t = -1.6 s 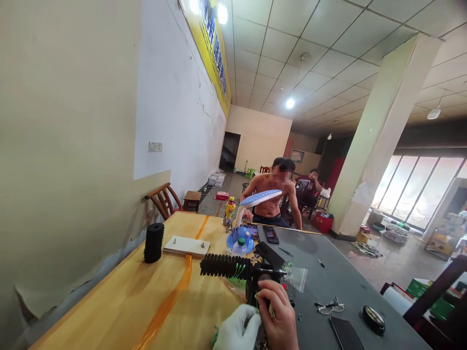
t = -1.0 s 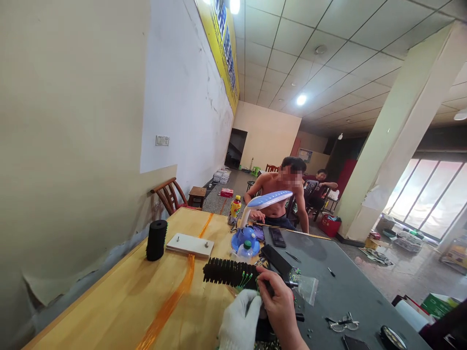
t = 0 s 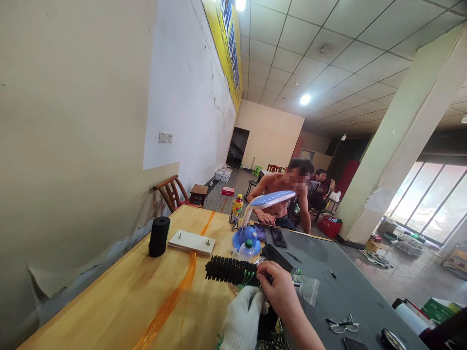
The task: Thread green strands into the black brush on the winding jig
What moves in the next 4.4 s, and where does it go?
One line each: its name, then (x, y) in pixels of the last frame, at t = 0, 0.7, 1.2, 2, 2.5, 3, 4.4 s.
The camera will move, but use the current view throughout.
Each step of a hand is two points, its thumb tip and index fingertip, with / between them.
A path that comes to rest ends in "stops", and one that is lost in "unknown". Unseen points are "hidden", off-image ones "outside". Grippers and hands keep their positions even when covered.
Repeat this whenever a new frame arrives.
right hand: (261, 275)/(257, 278) (259, 272)/(257, 264) (258, 284)/(251, 259) (256, 290)/(251, 262) (257, 286)/(251, 267) (254, 290)/(250, 267) (255, 280)/(249, 264)

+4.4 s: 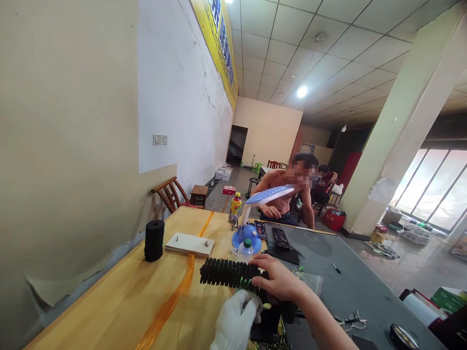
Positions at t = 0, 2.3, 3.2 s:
small bunch of green strands: (244, 284) (245, 296) (245, 296)
left hand: (254, 298)/(257, 309) (224, 333)/(225, 310) (257, 326)/(264, 334)
right hand: (253, 282)/(247, 264) outside (282, 347)/(275, 337)

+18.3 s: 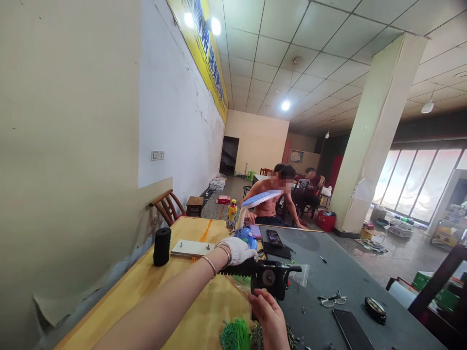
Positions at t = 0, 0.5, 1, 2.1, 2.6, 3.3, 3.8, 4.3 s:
black cylindrical brush: (233, 268) (235, 268) (232, 267) (232, 265) (231, 265) (230, 264) (219, 262) (223, 264)
left hand: (258, 251)/(245, 256) (251, 245)/(248, 250) (225, 255)/(231, 256) (248, 265)/(248, 256) unknown
right hand: (259, 295)/(256, 292) (258, 301)/(256, 300) (259, 290)/(258, 289) (251, 285)/(248, 300) (248, 278)/(246, 294) (241, 294)/(241, 296) (219, 270)/(221, 250) (211, 275)/(213, 252)

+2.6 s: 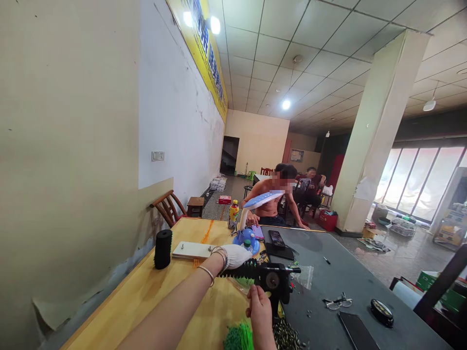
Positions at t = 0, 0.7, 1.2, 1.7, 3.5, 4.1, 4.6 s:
black cylindrical brush: (234, 268) (232, 268) (221, 266) (225, 266) (232, 267) stops
right hand: (252, 282)/(250, 298) (245, 299)/(244, 300) (222, 274)/(223, 253) (213, 278)/(215, 255) stops

